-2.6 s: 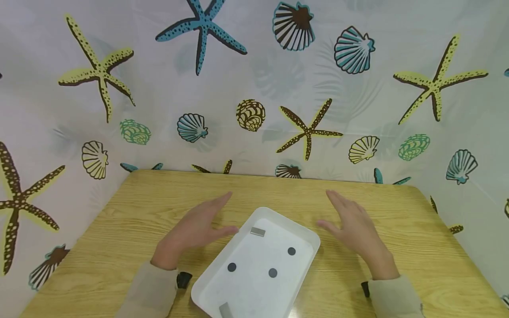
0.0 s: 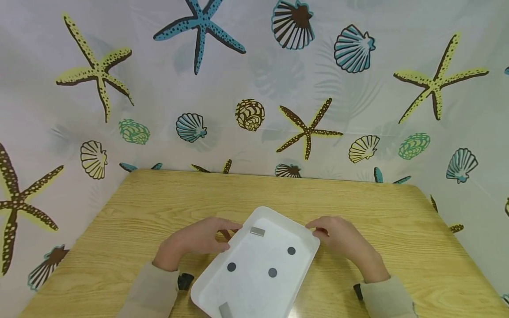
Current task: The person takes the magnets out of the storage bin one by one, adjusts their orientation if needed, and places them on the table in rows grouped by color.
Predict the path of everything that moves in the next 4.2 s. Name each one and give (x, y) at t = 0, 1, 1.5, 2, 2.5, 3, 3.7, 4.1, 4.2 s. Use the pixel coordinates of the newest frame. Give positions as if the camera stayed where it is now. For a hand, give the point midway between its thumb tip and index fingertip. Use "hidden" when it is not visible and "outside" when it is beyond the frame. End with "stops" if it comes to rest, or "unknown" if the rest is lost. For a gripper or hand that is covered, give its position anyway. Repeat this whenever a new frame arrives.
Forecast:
white plastic storage tray: (257, 264) (257, 260) (259, 259) (260, 259) (260, 257) (260, 253) stops
round black magnet: (273, 272) (271, 267) (273, 266) (274, 266) (273, 263) (270, 258) stops
round black magnet: (231, 267) (233, 257) (235, 254) (236, 255) (236, 249) (237, 239) (240, 235) stops
left hand: (226, 229) (224, 222) (220, 228) (210, 240) (210, 233) (212, 223) (210, 219) (208, 226) (208, 229)

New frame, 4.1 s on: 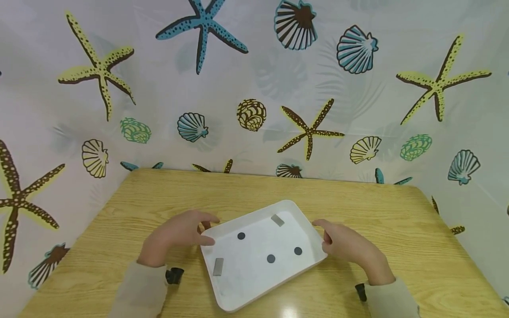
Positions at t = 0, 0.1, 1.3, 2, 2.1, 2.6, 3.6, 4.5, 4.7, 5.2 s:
white plastic storage tray: (262, 253) (263, 253) (262, 246) (260, 239) (258, 238) (258, 237) (253, 232) (247, 228) (247, 228) (245, 223)
round black magnet: (298, 251) (298, 251) (296, 247) (292, 246) (291, 246) (290, 246) (284, 244) (278, 243) (278, 243) (275, 238)
round black magnet: (270, 259) (271, 259) (268, 252) (264, 246) (263, 246) (262, 245) (257, 241) (251, 239) (251, 237) (248, 232)
round black magnet: (241, 236) (242, 236) (243, 227) (243, 221) (242, 220) (242, 219) (241, 213) (239, 210) (239, 209) (237, 205)
left hand: (209, 226) (209, 229) (205, 219) (202, 208) (201, 207) (201, 209) (203, 217) (198, 221) unknown
right hand: (298, 227) (296, 226) (296, 223) (293, 224) (292, 224) (292, 225) (287, 225) (281, 227) (280, 227) (277, 225)

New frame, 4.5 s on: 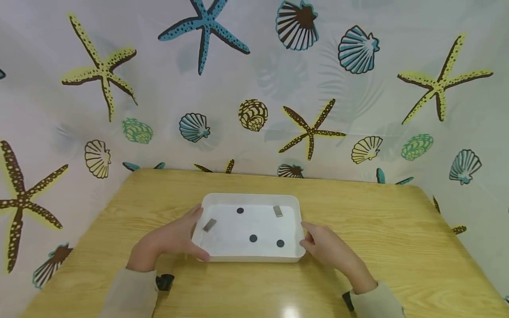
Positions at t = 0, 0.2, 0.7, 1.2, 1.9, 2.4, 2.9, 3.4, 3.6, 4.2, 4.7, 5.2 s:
round black magnet: (280, 243) (279, 243) (276, 238) (275, 237) (275, 237) (275, 237) (275, 237) (275, 237) (275, 237) (275, 237) (276, 231) (286, 218)
right hand: (283, 227) (282, 227) (278, 225) (277, 221) (277, 213) (272, 209) (263, 218) (259, 225) (259, 227) (258, 232) (259, 226) (268, 214)

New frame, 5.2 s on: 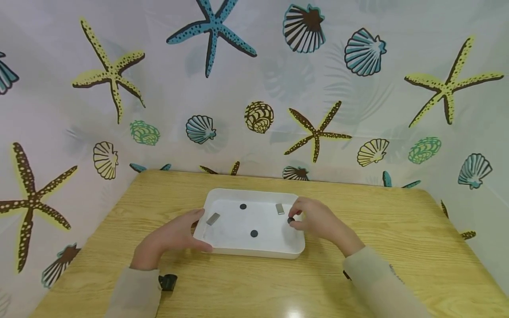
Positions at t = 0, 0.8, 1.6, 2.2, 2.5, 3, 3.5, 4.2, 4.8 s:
round black magnet: (291, 220) (310, 201) (316, 204) (316, 210) stops
right hand: (273, 216) (290, 198) (296, 200) (296, 206) (295, 207) (294, 200) (290, 196) (264, 202) (248, 214)

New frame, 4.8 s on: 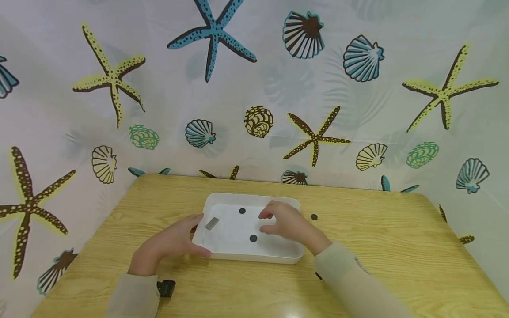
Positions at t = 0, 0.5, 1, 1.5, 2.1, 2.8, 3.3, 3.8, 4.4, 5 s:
round black magnet: (253, 238) (253, 238) (253, 238) (253, 238) (253, 238) (258, 230) (267, 222) (279, 216) (305, 214) (332, 214)
right hand: (247, 218) (243, 223) (240, 227) (240, 230) (240, 232) (244, 225) (253, 217) (264, 212) (288, 210) (311, 210)

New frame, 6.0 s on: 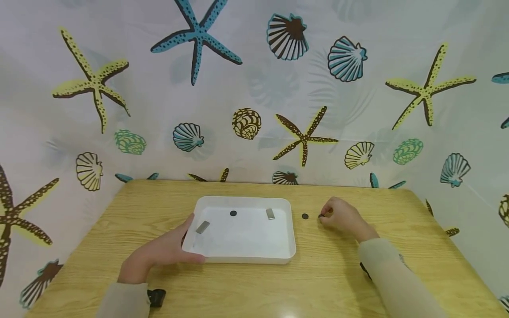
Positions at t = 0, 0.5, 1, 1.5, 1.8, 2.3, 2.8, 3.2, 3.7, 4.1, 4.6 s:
right hand: (301, 212) (302, 213) (301, 208) (285, 199) (273, 196) (249, 195) (233, 197) (225, 199) (221, 203) (220, 205) (219, 214)

